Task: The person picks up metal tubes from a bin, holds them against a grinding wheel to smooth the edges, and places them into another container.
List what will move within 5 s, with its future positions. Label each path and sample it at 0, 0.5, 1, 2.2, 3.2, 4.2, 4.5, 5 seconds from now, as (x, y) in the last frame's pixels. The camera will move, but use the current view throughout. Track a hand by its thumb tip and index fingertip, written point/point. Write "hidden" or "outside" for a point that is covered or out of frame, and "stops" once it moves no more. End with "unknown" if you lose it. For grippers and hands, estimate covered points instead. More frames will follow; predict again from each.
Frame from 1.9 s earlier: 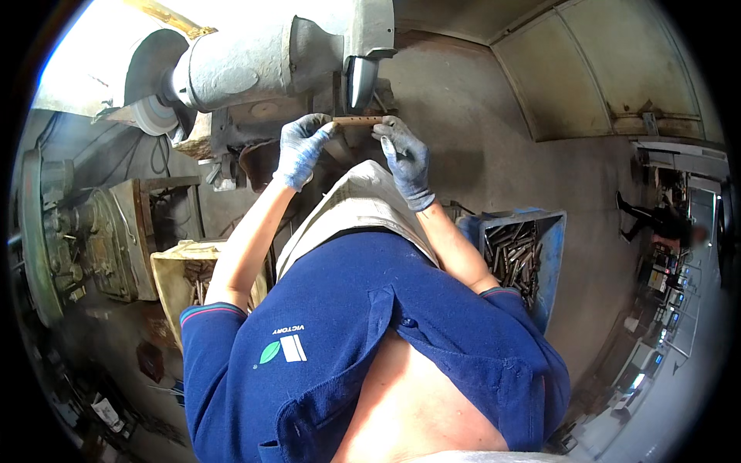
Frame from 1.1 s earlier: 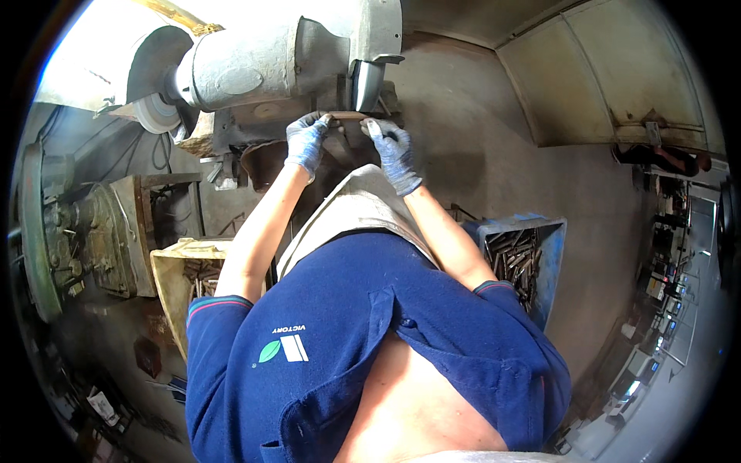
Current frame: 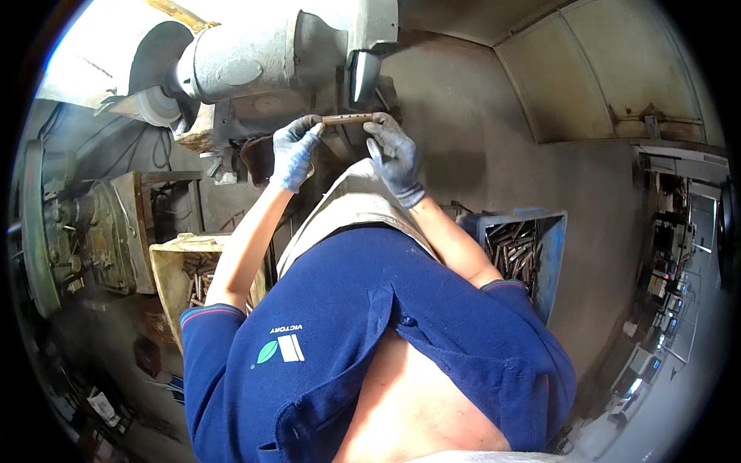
perforated metal tube: (347, 119) (448, 158) hidden hidden hidden hidden hidden hidden
perforated metal tube: hidden hidden hidden (219, 261) (333, 155) (358, 132) (367, 119) (346, 117)
left hand: (320, 128)/(322, 123) (339, 139)/(340, 141) (293, 151)/(296, 150) (210, 261)/(211, 260) (313, 158)/(315, 150) (332, 134)/(337, 133) (354, 120)/(358, 118) (330, 117)/(333, 116)
right hand: (366, 141)/(367, 127) (439, 194)/(458, 179) (498, 266)/(498, 269) (421, 188)/(421, 185) (365, 159)/(351, 162) (372, 153)/(375, 141) (391, 132)/(390, 127) (368, 128)/(365, 128)

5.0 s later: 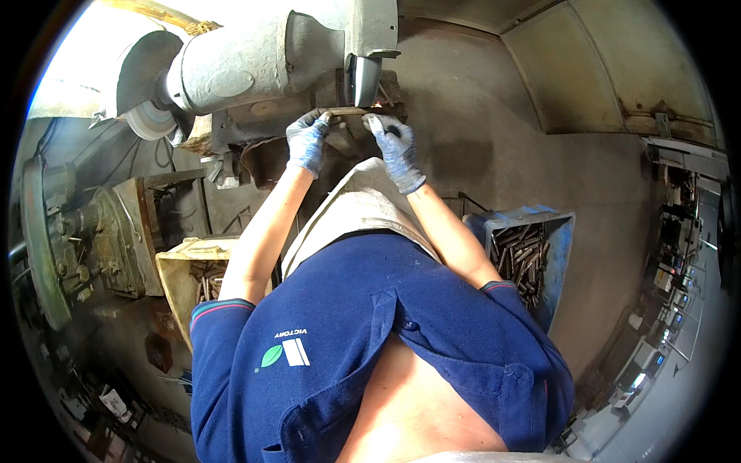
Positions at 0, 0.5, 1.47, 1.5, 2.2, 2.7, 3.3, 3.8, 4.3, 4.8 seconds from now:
perforated metal tube: (346, 111) (371, 109) (343, 136) (342, 136) (356, 125) (370, 112) (376, 108) (342, 112) (453, 171) hidden
left hand: (329, 113)/(332, 111) (349, 108)/(353, 108) (312, 142)/(316, 138) (311, 143)/(315, 139) (332, 131)/(334, 127) (351, 113)/(353, 111) (353, 109)/(355, 109) (321, 120)/(322, 117) (372, 157)/(372, 146) (325, 174)/(326, 172)
right hand: (370, 121)/(368, 121) (392, 117)/(385, 122) (363, 173)/(371, 145) (363, 175)/(372, 146) (379, 154)/(379, 137) (391, 126)/(391, 121) (393, 118)/(392, 129) (361, 126)/(361, 118) (457, 203)/(469, 188) (508, 309)/(512, 312)

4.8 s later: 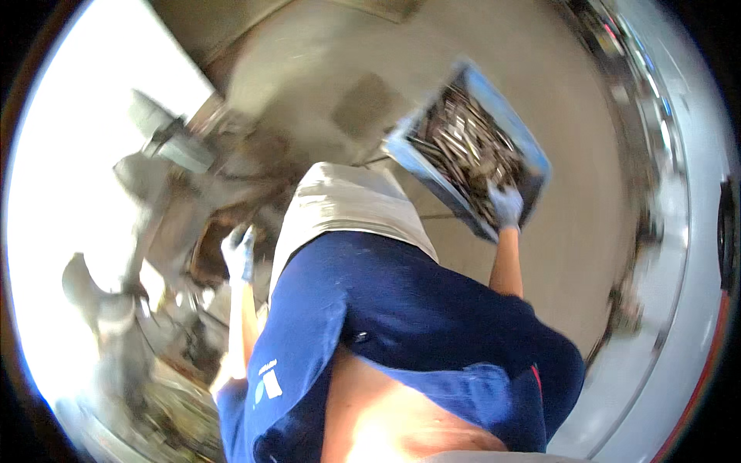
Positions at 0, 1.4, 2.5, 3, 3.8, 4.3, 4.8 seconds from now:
perforated metal tube: hidden (260, 363) (196, 277) (218, 236) (224, 193) (226, 165) (225, 163)
left hand: (251, 229)/(251, 227) (264, 364)/(259, 366) (208, 270)/(200, 250) (207, 265)/(207, 249) (215, 215)/(215, 208) (214, 183)/(213, 179) (218, 178)/(217, 173)
right hand: (492, 184)/(500, 183) (317, 157)/(318, 156) (251, 294)/(224, 283) (245, 244)/(232, 234) (253, 197)/(244, 181) (248, 171)/(241, 159) (246, 163)/(242, 153)

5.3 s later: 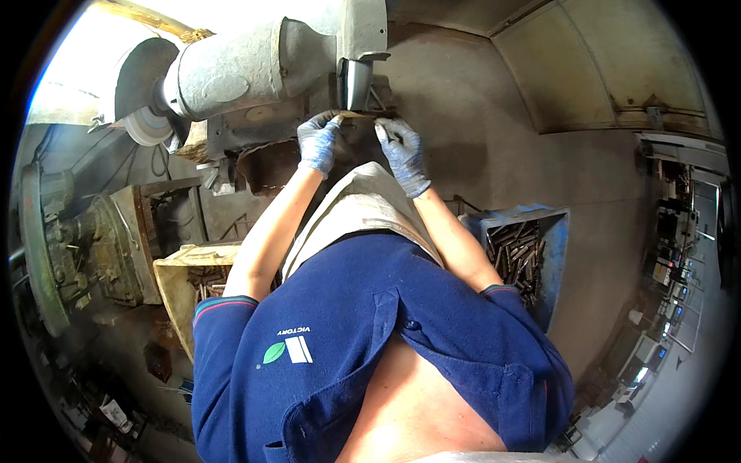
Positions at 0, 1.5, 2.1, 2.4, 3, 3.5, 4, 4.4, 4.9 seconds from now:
perforated metal tube: (358, 115) (349, 127) (370, 113) (349, 114) (369, 111) (334, 113) (345, 139) (342, 142) (354, 141)
left hand: (342, 117)/(342, 115) (322, 129)/(326, 128) (352, 116)/(355, 113) (333, 117)/(335, 114) (346, 111)/(348, 111) (313, 116)/(315, 114) (315, 146)/(317, 138) (312, 142)/(314, 142) (324, 135)/(331, 137)
right hand: (376, 129)/(379, 124) (368, 155)/(369, 138) (392, 125)/(391, 123) (370, 125)/(370, 123) (385, 119)/(386, 135) (354, 125)/(351, 123) (365, 177)/(371, 150) (364, 178)/(368, 156) (374, 164)/(374, 150)

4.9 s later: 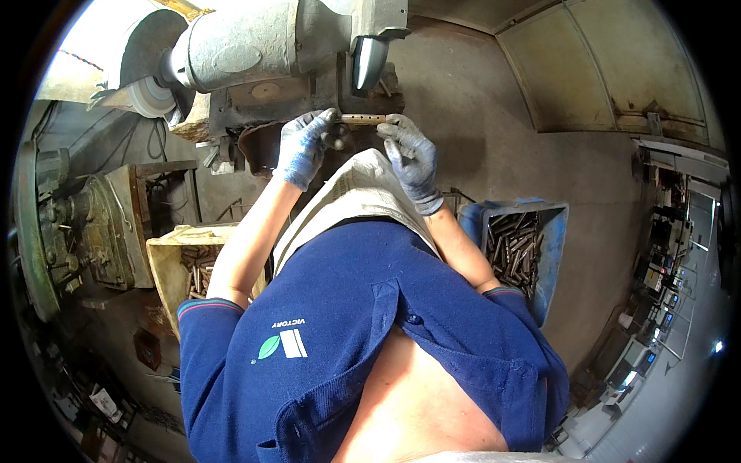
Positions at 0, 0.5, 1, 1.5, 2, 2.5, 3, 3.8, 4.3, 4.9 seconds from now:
perforated metal tube: (361, 119) (365, 105) (365, 96) (349, 99) (410, 126) (513, 273) hidden hidden hidden hidden
perforated metal tube: hidden hidden hidden hidden hidden hidden hidden hidden (211, 248) (333, 140)
left hand: (331, 113)/(338, 115) (343, 108)/(346, 105) (346, 95)/(350, 93) (325, 104)/(327, 99) (359, 119)/(362, 112) (334, 151)/(335, 149) (264, 170)/(273, 176) (241, 271)/(239, 267) (208, 260)/(209, 253) (311, 147)/(318, 139)
right hand: (381, 143)/(382, 128) (391, 118)/(386, 114) (396, 101)/(386, 105) (374, 114)/(370, 107) (410, 164)/(427, 142) (514, 286)/(516, 284) (454, 195)/(456, 191) (401, 159)/(404, 160) (402, 172)/(398, 165) (344, 167)/(349, 146)

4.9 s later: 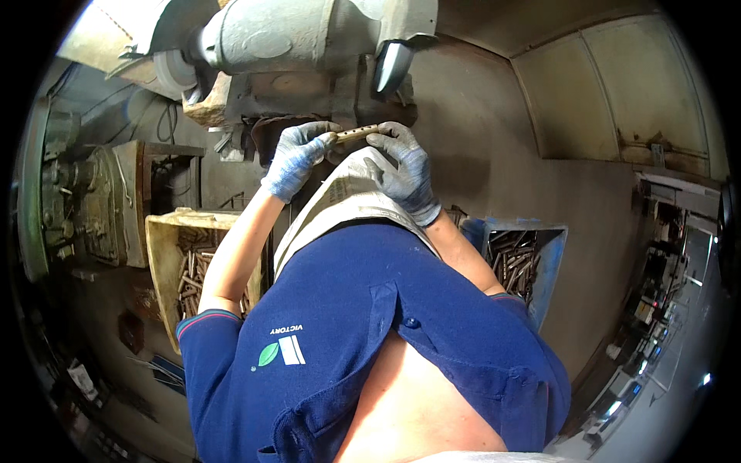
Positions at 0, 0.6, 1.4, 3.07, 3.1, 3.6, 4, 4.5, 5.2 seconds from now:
perforated metal tube: (357, 133) (386, 115) (397, 103) (358, 100) (359, 104) (374, 112) (381, 116) (384, 102) (367, 97)
left hand: (334, 137)/(340, 131) (355, 113)/(357, 109) (378, 100)/(381, 99) (334, 101)/(338, 99) (334, 104)/(338, 102) (342, 117)/(348, 111) (354, 112)/(356, 112) (363, 102)/(367, 101) (349, 95)/(352, 96)
right hand: (365, 160)/(373, 140) (399, 136)/(401, 124) (413, 117)/(414, 113) (373, 127)/(376, 115) (372, 134)/(378, 118) (390, 152)/(397, 127) (390, 153)/(402, 129) (395, 124)/(400, 113) (381, 113)/(382, 109)

